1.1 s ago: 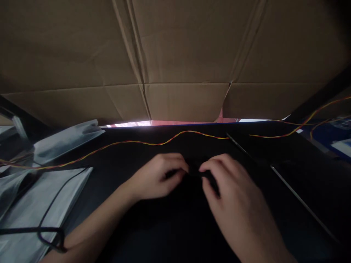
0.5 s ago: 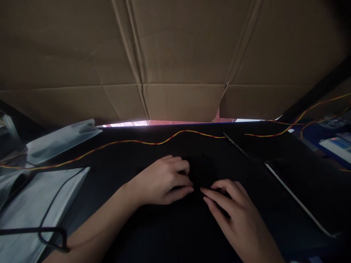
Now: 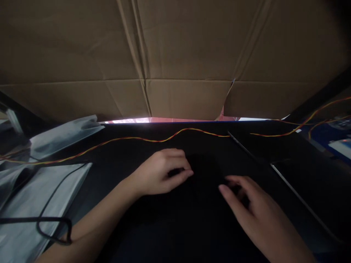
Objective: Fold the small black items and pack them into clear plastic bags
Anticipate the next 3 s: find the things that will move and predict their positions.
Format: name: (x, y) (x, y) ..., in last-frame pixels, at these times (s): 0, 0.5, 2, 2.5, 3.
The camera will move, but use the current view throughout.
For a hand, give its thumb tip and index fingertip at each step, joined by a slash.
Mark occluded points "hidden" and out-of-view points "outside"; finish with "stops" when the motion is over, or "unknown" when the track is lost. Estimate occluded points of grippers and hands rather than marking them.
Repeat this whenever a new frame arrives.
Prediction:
small black fabric item: (206, 178) (198, 168) (193, 170) hidden hidden
translucent plastic bag with logo: (43, 205) (43, 205) hidden (162, 185) (152, 171)
left hand: (191, 172)/(190, 177) (176, 146)/(174, 154) unknown
right hand: (225, 187)/(226, 183) (221, 171)/(219, 164) (203, 147)/(195, 148) (187, 170)/(179, 169) (191, 161)/(185, 167)

